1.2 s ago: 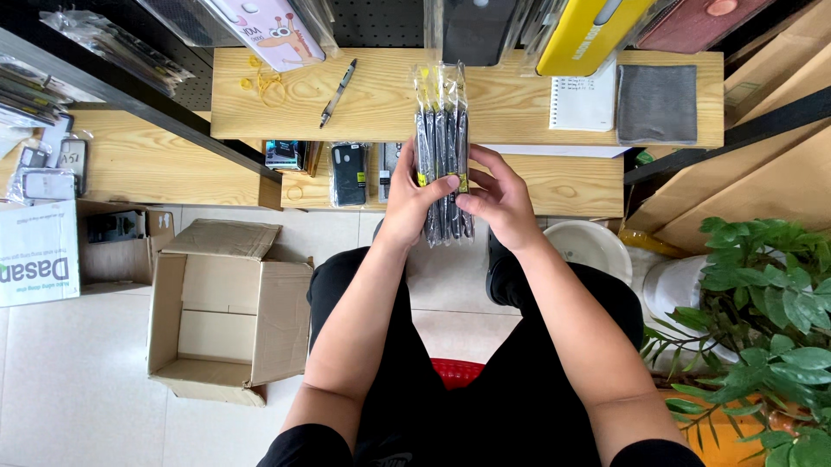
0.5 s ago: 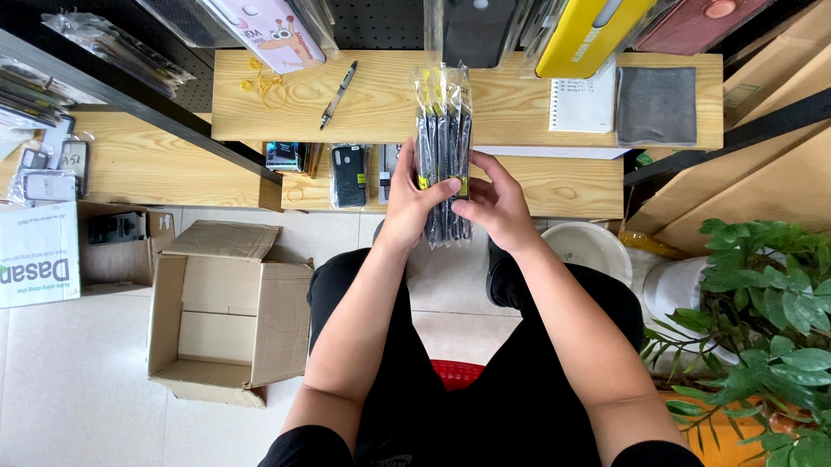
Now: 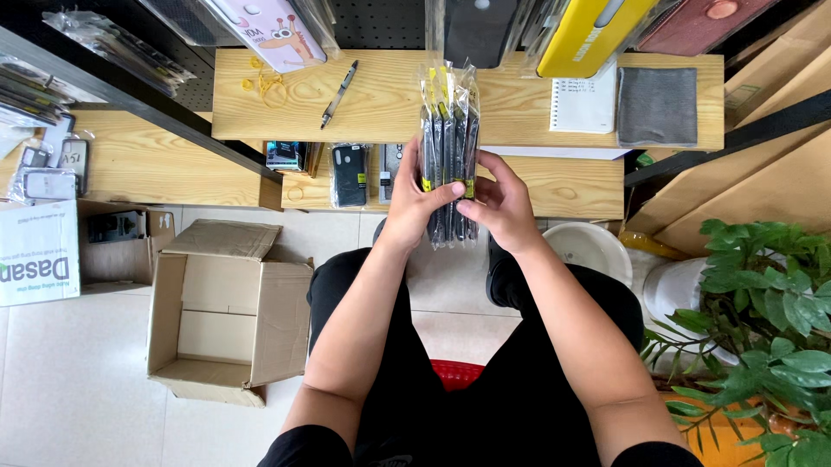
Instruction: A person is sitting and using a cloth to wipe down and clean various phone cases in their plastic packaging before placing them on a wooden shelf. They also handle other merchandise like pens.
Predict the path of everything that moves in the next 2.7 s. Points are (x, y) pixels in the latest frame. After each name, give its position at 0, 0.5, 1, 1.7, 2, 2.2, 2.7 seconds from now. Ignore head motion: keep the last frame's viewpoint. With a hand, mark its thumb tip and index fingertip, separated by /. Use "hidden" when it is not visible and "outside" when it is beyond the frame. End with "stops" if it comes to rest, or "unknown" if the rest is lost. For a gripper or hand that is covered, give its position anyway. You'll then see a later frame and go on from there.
stack of dark phone cases in plastic packaging: (449, 157) (453, 156) (456, 155) (446, 147) (457, 153) (454, 155) (449, 130)
left hand: (463, 186)/(431, 132) (468, 189)/(431, 129) (477, 190)/(433, 129) (477, 174)/(415, 131) (440, 162)/(431, 135) (440, 171)/(429, 145) (445, 154)/(426, 140)
right hand: (457, 207)/(466, 153) (450, 214)/(469, 157) (444, 218)/(472, 154) (431, 219)/(453, 156) (456, 206)/(463, 164) (453, 184)/(466, 158) (486, 135)/(502, 135)

